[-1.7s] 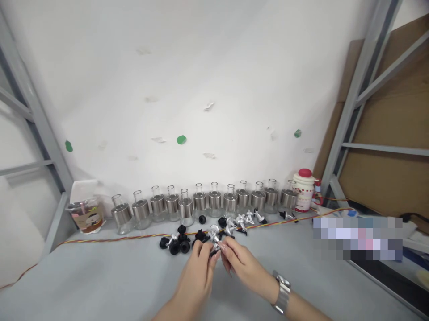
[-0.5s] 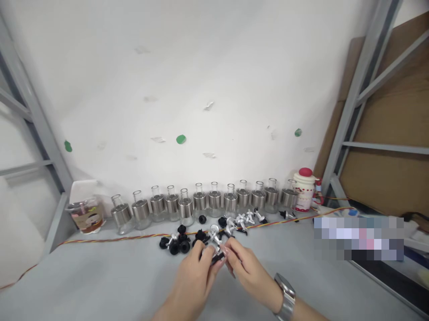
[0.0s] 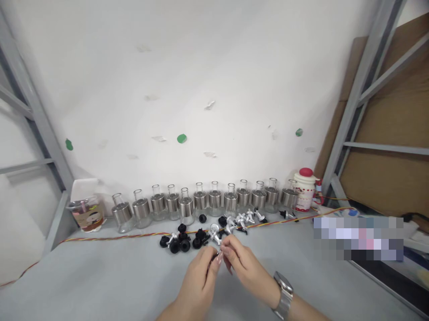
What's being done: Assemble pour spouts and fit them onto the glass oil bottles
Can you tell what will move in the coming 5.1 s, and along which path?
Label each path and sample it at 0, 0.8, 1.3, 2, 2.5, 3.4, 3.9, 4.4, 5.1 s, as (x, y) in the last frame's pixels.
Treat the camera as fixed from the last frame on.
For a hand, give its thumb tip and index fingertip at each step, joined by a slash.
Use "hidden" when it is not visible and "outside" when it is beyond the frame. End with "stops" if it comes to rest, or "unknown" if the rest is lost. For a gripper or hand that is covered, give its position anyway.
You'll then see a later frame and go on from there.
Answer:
silver pour spout with black stopper: (217, 256) (217, 270) (210, 261) (275, 212) (285, 216) stops
silver metal pour spout: hidden hidden hidden hidden (251, 216) (251, 216) (248, 221) (234, 225) (232, 236)
left hand: (219, 257)/(221, 270) (219, 247)/(224, 265) (209, 236)/(216, 258) (200, 235)/(206, 231) (207, 251)/(208, 234) (191, 249)/(198, 235) (192, 245)/(194, 233) (208, 240)/(200, 231) (208, 238)/(208, 234)
right hand: (224, 247)/(223, 257) (225, 247)/(223, 262) (224, 258)/(214, 238) (277, 201)/(279, 207) (262, 215)/(259, 212) (257, 216)/(252, 211) (248, 224)/(246, 217) (238, 222)/(234, 221) (232, 224)/(227, 237)

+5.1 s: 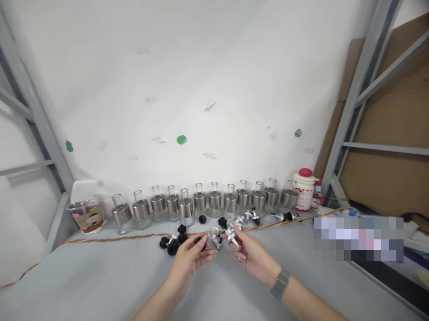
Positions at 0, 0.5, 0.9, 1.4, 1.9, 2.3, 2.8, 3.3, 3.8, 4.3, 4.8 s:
silver metal pour spout: (232, 236) (215, 244) (216, 243) (218, 241) (218, 241) (215, 244) (217, 246) (216, 249) (219, 258) (219, 262) (220, 263)
black rubber stopper: (199, 243) (202, 239) (205, 238) (206, 245) (209, 242) (208, 243) (208, 243) (212, 239) (218, 246) (218, 251) (219, 253)
left hand: (208, 238)/(208, 234) (207, 239)/(203, 226) (203, 236)/(206, 228) (210, 251)/(202, 225) (212, 244)/(214, 233) (205, 236)/(204, 245) (213, 245)/(211, 231) (212, 247)/(212, 228) (215, 258)/(217, 238) (220, 263)/(215, 248) (217, 262)/(215, 250)
right hand: (232, 225)/(227, 238) (219, 246)/(215, 240) (220, 243)/(218, 239) (226, 239)/(221, 234) (225, 239)/(222, 236) (221, 247)/(220, 243) (222, 252)/(217, 248) (219, 264)/(220, 234) (223, 272)/(214, 239) (224, 273)/(217, 248) (225, 273)/(222, 258)

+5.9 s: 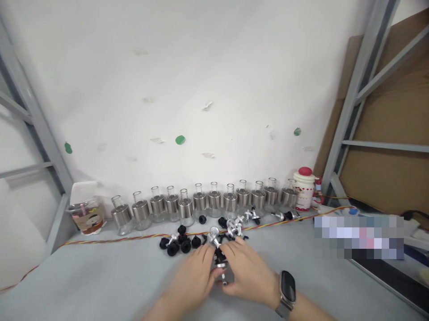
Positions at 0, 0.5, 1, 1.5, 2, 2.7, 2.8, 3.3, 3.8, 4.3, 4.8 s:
silver metal pour spout: (222, 268) (222, 270) (221, 262) (218, 266) (218, 267) (219, 269) (219, 268) (220, 261) (221, 267) (218, 248) (212, 240)
black rubber stopper: (220, 257) (221, 259) (220, 251) (217, 255) (216, 256) (217, 257) (218, 257) (216, 251) (217, 254) (210, 252) (204, 241)
left hand: (219, 268)/(220, 255) (221, 268)/(222, 265) (218, 261)/(219, 251) (218, 265)/(217, 260) (218, 262)/(215, 266) (221, 271)/(213, 255) (219, 268)/(215, 255) (217, 259)/(211, 268) (216, 259)/(212, 271) (214, 256)/(221, 245) (204, 237)/(202, 238)
right hand: (222, 279)/(220, 259) (223, 277)/(225, 268) (220, 274)/(218, 255) (222, 276)/(215, 261) (222, 277)/(219, 271) (220, 271)/(213, 247) (218, 271)/(214, 250) (217, 275)/(224, 266) (217, 282)/(225, 270) (227, 229)/(222, 259) (235, 242)/(232, 237)

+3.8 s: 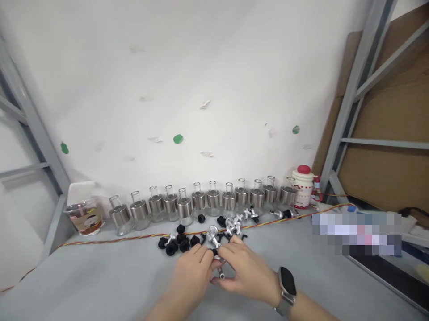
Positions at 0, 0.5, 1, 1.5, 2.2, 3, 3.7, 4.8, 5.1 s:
silver metal pour spout: (219, 266) (216, 247) (210, 239) (206, 241) (217, 249) (205, 240) (198, 244) (207, 253) (207, 253)
black rubber stopper: (215, 253) (209, 251) (203, 240) (202, 250) (210, 257) hidden hidden (205, 271) (203, 272)
black spout flip cap: hidden hidden hidden hidden hidden (236, 237) (233, 239) (219, 253) (220, 253)
left hand: (214, 258)/(211, 270) (212, 255)/(219, 244) (202, 236)/(200, 237) (213, 243)/(208, 240) (218, 253)/(222, 250) (208, 238)/(206, 244) (209, 244)/(203, 246) (219, 246)/(212, 262) (216, 247)/(214, 260)
right hand: (216, 281)/(224, 269) (226, 228)/(221, 258) (233, 241)/(231, 235) (228, 227)/(231, 233) (223, 239)/(224, 236) (243, 239)/(239, 238) (240, 246)/(233, 240) (223, 258)/(212, 231) (223, 256)/(211, 241)

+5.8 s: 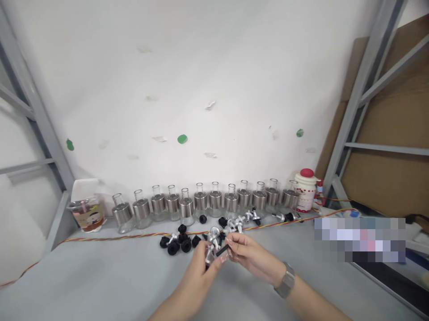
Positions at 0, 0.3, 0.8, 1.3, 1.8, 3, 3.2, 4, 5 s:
silver metal pour spout: (210, 254) (216, 254) (216, 255) (217, 255) (217, 258) (216, 265) (212, 263) stops
black spout flip cap: (222, 251) (219, 255) (221, 254) (219, 255) (220, 259) (220, 255) (216, 253) (212, 250) (216, 251)
left hand: (221, 253)/(218, 252) (222, 258)/(226, 256) (220, 260)/(227, 259) (220, 258)/(225, 265) (223, 262)/(227, 260) (218, 253)/(223, 256) (214, 241)/(222, 256) (210, 240)/(214, 246) (213, 241)/(217, 247)
right hand: (229, 242)/(232, 250) (227, 247)/(228, 252) (227, 244)/(228, 252) (225, 244)/(227, 254) (226, 251)/(227, 262) (224, 252)/(222, 261) (224, 245)/(218, 252) (224, 242)/(225, 257) (220, 253)/(219, 263)

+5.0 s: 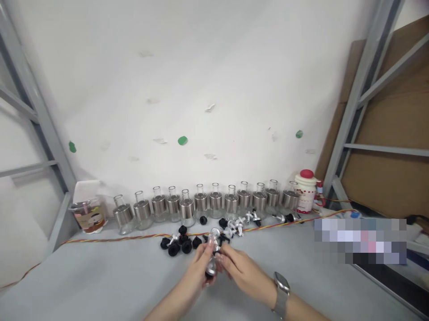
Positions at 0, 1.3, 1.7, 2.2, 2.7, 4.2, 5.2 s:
silver metal pour spout: (212, 265) (276, 215) stops
black rubber stopper: (209, 275) (272, 221) stops
silver metal pour spout: (249, 217) (248, 217) (248, 218) (225, 230) (217, 241) (215, 244) (215, 258)
black rubber stopper: (197, 243) hidden hidden (195, 243) (196, 236) (205, 242) (207, 256)
left hand: (213, 242)/(217, 248) (213, 256)/(210, 228) (203, 250)/(202, 234) (193, 245)/(197, 240) (195, 230)/(198, 222) (204, 237)/(207, 231) (207, 243)/(214, 251)
right hand: (220, 254)/(219, 264) (249, 227)/(246, 224) (252, 217)/(252, 213) (231, 234)/(229, 234) (224, 245)/(222, 248) (220, 245)/(220, 249) (229, 266)/(215, 264)

